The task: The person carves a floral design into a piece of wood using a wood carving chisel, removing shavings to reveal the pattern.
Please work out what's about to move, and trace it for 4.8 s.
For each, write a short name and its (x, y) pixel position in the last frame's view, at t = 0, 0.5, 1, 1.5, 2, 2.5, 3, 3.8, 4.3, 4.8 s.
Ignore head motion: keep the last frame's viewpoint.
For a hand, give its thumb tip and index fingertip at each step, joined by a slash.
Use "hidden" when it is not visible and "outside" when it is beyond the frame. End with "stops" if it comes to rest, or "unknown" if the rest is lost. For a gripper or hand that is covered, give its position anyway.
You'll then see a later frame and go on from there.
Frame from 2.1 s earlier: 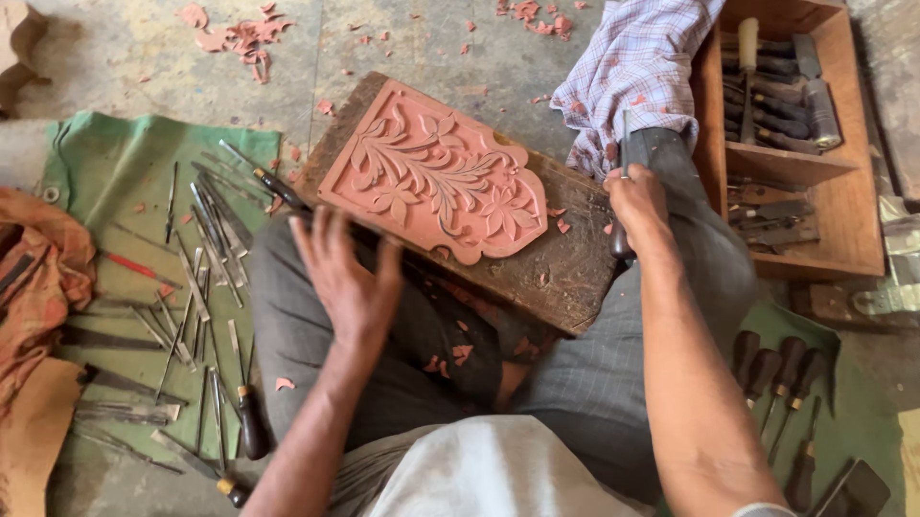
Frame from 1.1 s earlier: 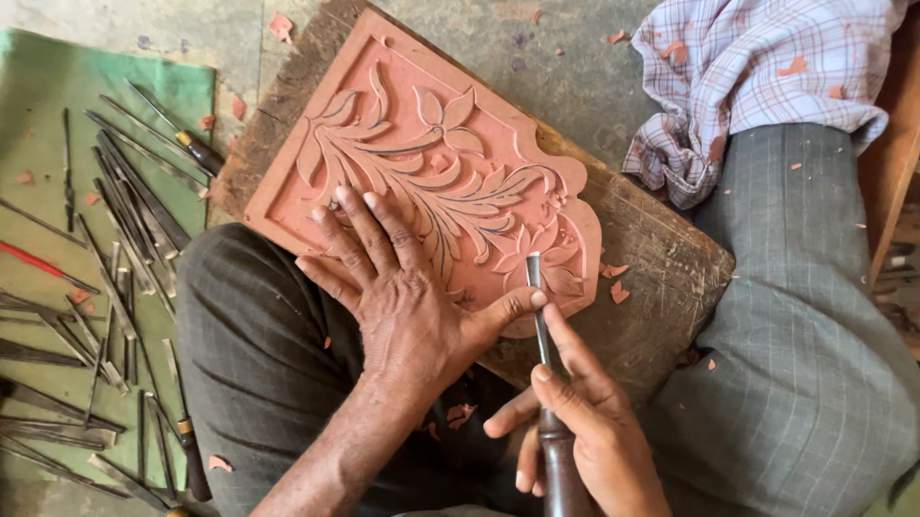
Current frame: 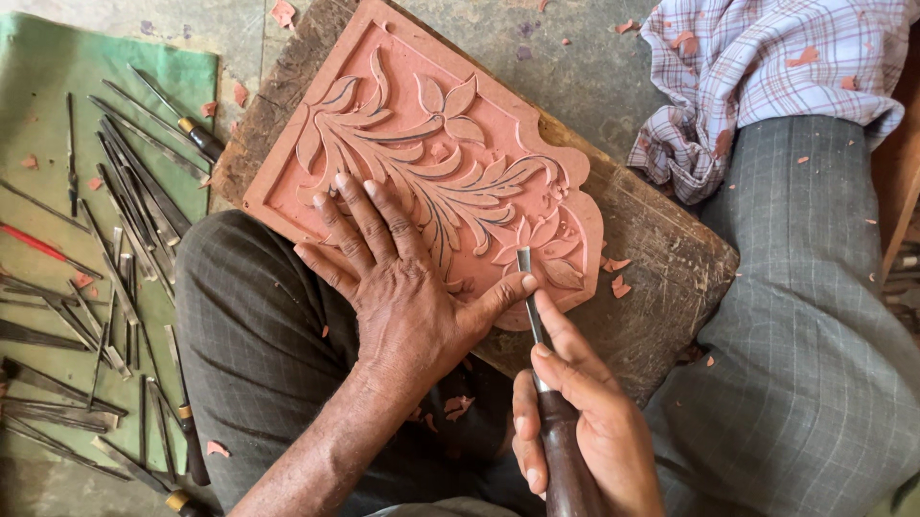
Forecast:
dark-handled carving chisel: (551, 392) (546, 387) (537, 376) (546, 378) (544, 377) (544, 375) (556, 363) (550, 379) (569, 366) (578, 368)
left hand: (527, 289)/(372, 186) (526, 284)/(374, 186) (527, 279)/(371, 184) (527, 282)/(368, 180) (527, 285)/(369, 181) (526, 280)/(369, 182) (521, 266)/(362, 180) (526, 280)/(367, 181) (525, 269)/(358, 178) (529, 271)/(360, 172)
right hand: (546, 350)/(532, 286) (543, 345)/(532, 288) (537, 342)/(532, 280) (540, 349)/(531, 279) (535, 347)/(530, 289) (537, 340)/(526, 278) (553, 331)/(535, 271) (543, 356)/(532, 291) (561, 337)/(537, 278) (567, 340)/(542, 279)

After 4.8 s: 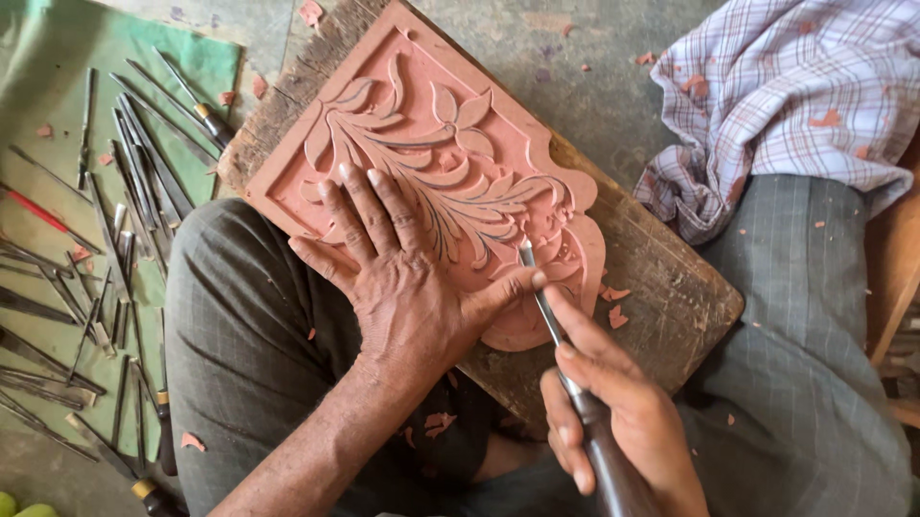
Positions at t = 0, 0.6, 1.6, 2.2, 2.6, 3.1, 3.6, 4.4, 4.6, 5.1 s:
dark-handled carving chisel: (578, 385) (553, 392) (578, 367) (584, 368) (585, 388) (565, 387) (566, 366) (578, 374) (567, 382) (577, 381)
left hand: (535, 284)/(374, 171) (534, 295)/(378, 176) (531, 270)/(368, 176) (529, 273)/(368, 174) (527, 308)/(357, 197) (534, 299)/(370, 186) (528, 267)/(357, 179) (528, 275)/(367, 177) (529, 285)/(371, 181) (536, 283)/(369, 177)
right hand: (569, 355)/(546, 293) (557, 374)/(541, 306) (573, 337)/(544, 279) (579, 336)/(545, 276) (589, 369)/(562, 305) (570, 364)/(547, 302) (562, 328)/(538, 275) (575, 338)/(541, 283) (569, 354)/(549, 298) (581, 351)/(547, 289)

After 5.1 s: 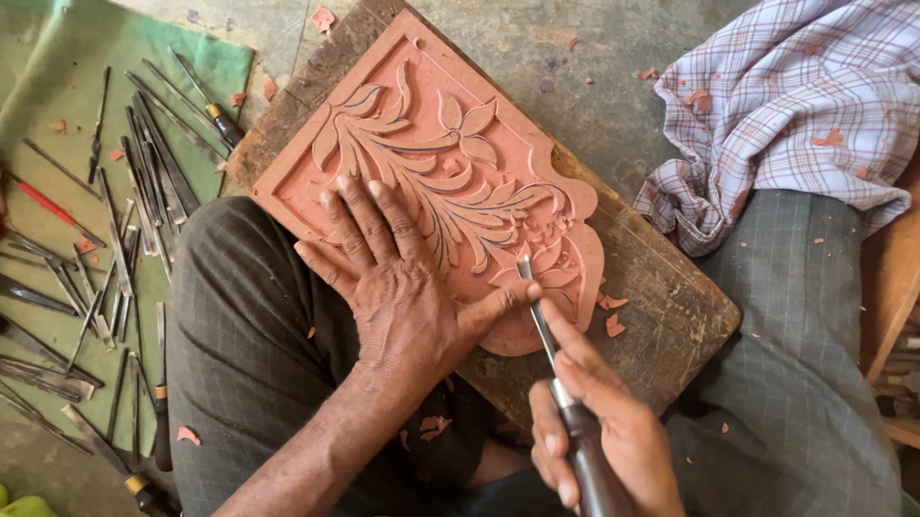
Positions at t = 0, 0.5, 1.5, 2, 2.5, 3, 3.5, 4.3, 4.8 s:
pink carved floral panel: (434, 185) (434, 185) (434, 185) (434, 185) (430, 189) (527, 130) (519, 131) (526, 122) (526, 122)
worn wooden work board: (479, 231) (479, 231) (479, 231) (479, 231) (471, 238) (537, 209) (515, 199) (520, 186) (520, 186)
dark-handled carving chisel: (566, 395) (553, 400) (593, 387) (678, 402) (688, 252) (692, 329) (683, 342) (611, 351) (606, 339)
left hand: (530, 297)/(372, 185) (522, 301)/(376, 187) (506, 317)/(353, 202) (445, 423)/(433, 402) (418, 305)/(367, 238) (438, 148)/(444, 109) (484, 297)/(408, 221) (527, 259)/(375, 194) (525, 251)/(376, 189)
right hand: (571, 365)/(540, 303) (558, 368)/(533, 305) (607, 359)/(587, 280) (686, 382)/(664, 306) (667, 232)/(678, 192) (677, 314)/(694, 282) (659, 318)/(657, 259) (573, 325)/(555, 269) (574, 312)/(548, 260)

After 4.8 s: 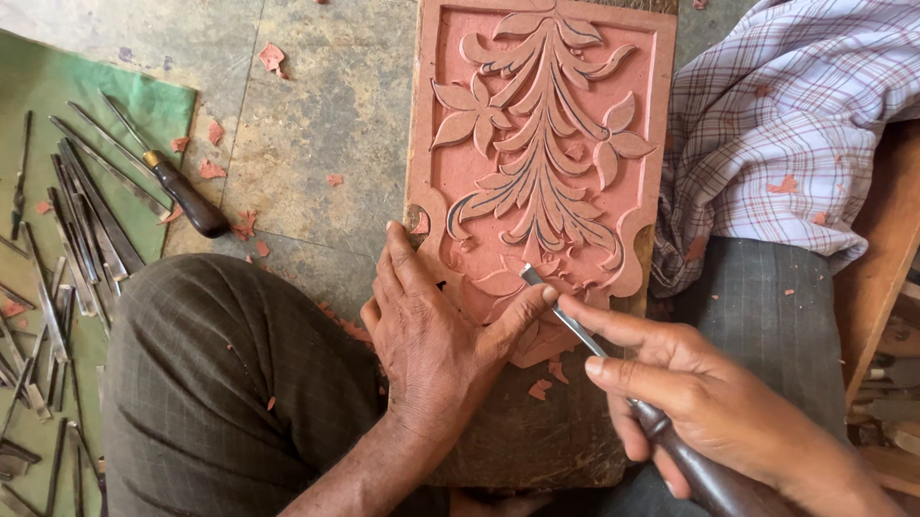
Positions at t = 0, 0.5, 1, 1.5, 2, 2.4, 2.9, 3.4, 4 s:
dark-handled carving chisel: (630, 392) (608, 393) (605, 393) (617, 390) (571, 385) (609, 394) (555, 395) (601, 392) (583, 396)
left hand: (545, 297)/(386, 225) (537, 292)/(390, 224) (540, 294)/(394, 225) (541, 293)/(393, 223) (524, 278)/(394, 224) (535, 291)/(399, 223) (518, 273)/(396, 219) (527, 285)/(394, 220) (523, 288)/(392, 220)
right hand: (599, 364)/(562, 304) (576, 364)/(550, 301) (580, 366)/(552, 310) (594, 358)/(558, 309) (556, 345)/(528, 288) (588, 357)/(551, 311) (539, 348)/(527, 292) (582, 358)/(549, 304) (566, 357)/(536, 299)

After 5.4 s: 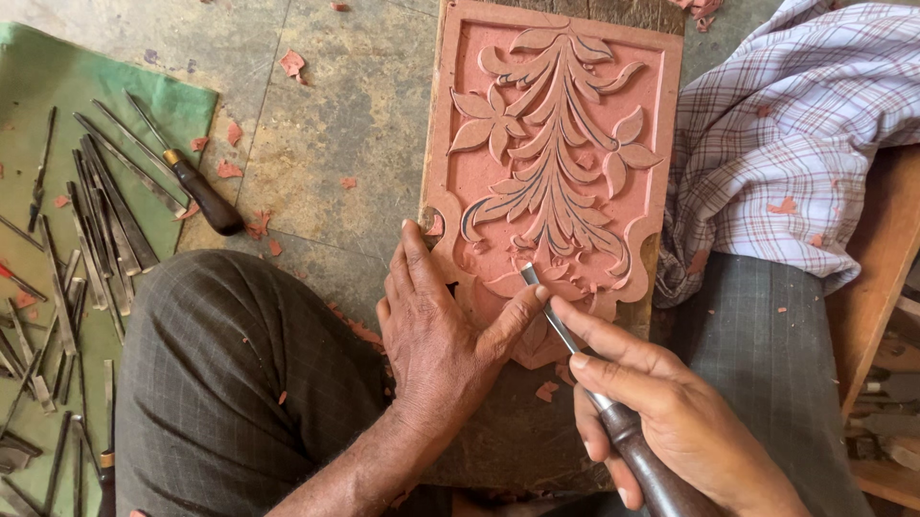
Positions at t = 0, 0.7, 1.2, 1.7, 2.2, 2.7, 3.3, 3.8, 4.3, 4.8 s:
worn wooden work board: (539, 234) (539, 234) (539, 234) (539, 234) (539, 234) (546, 220) (540, 254) (535, 248) (527, 237) (533, 237)
dark-handled carving chisel: (601, 396) (580, 394) (583, 392) (596, 402) (716, 452) outside outside outside outside outside
left hand: (539, 300)/(406, 226) (533, 288)/(402, 223) (531, 286)/(398, 223) (537, 299)/(400, 226) (423, 128)/(361, 87) outside (461, 372)/(400, 306) outside outside/(425, 502) (590, 368)/(569, 248)
right hand: (584, 367)/(560, 315) (566, 354)/(539, 300) (568, 349)/(540, 296) (579, 360)/(547, 307) (723, 415)/(679, 336) outside/(562, 486) outside/(598, 448) outside/(593, 508) outside/(477, 474) (648, 514)/(606, 443)

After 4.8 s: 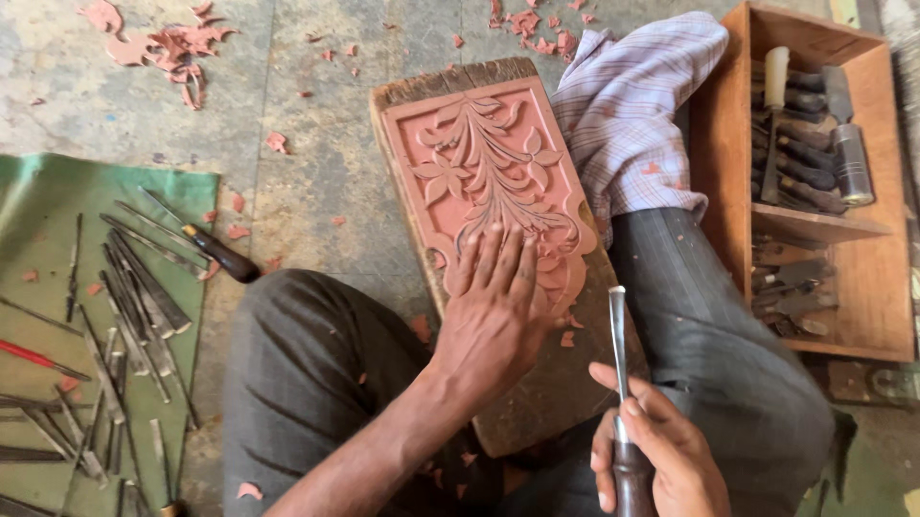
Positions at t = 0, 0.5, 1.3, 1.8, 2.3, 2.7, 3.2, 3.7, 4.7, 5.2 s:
dark-handled carving chisel: (624, 416) (664, 429) (575, 418) (581, 421) (579, 418) (577, 413) (578, 414) (575, 413) (554, 399) (590, 409)
left hand: (562, 318)/(523, 237) (535, 354)/(523, 361) (544, 337)/(414, 290) (541, 338)/(412, 291) (539, 337)/(412, 292) (539, 333)/(414, 292) (542, 336)/(415, 292) (538, 334)/(413, 293) (530, 317)/(414, 290) (546, 337)/(414, 279)
right hand: (630, 407)/(592, 373) (686, 444)/(644, 414) (568, 404)/(552, 361) (573, 407)/(552, 365) (573, 400)/(550, 364) (569, 402)/(549, 363) (570, 398)/(549, 363) (568, 395)/(543, 358) (543, 372)/(526, 332) (580, 386)/(554, 356)

